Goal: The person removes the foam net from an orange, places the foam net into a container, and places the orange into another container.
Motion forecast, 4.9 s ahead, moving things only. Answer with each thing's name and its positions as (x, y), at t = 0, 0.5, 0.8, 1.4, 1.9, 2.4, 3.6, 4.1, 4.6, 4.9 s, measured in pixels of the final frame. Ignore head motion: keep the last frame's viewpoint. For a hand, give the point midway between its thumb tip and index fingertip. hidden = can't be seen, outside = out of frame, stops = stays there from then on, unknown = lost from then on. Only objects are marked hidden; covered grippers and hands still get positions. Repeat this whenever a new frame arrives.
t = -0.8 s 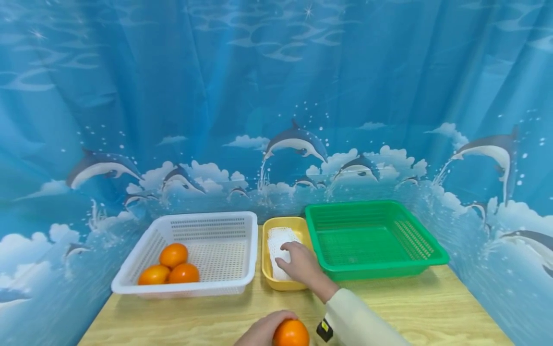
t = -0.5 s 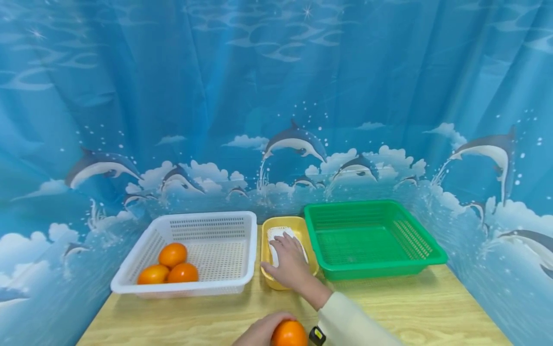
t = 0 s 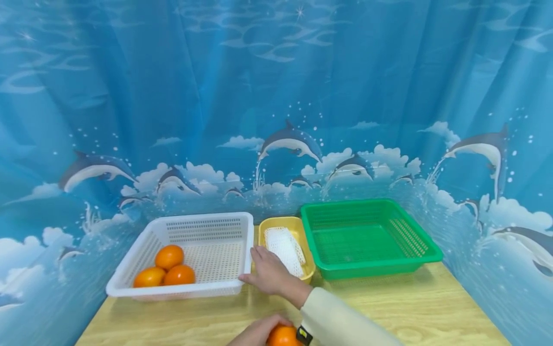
orange: (283, 338) (279, 339) (275, 340) (252, 335) (232, 312) (226, 276) (189, 249) (187, 249) (187, 251) (188, 254)
left hand: (289, 340) (282, 343) outside (252, 336) (230, 301) (223, 268) (193, 244) (192, 244) (191, 246) (192, 250)

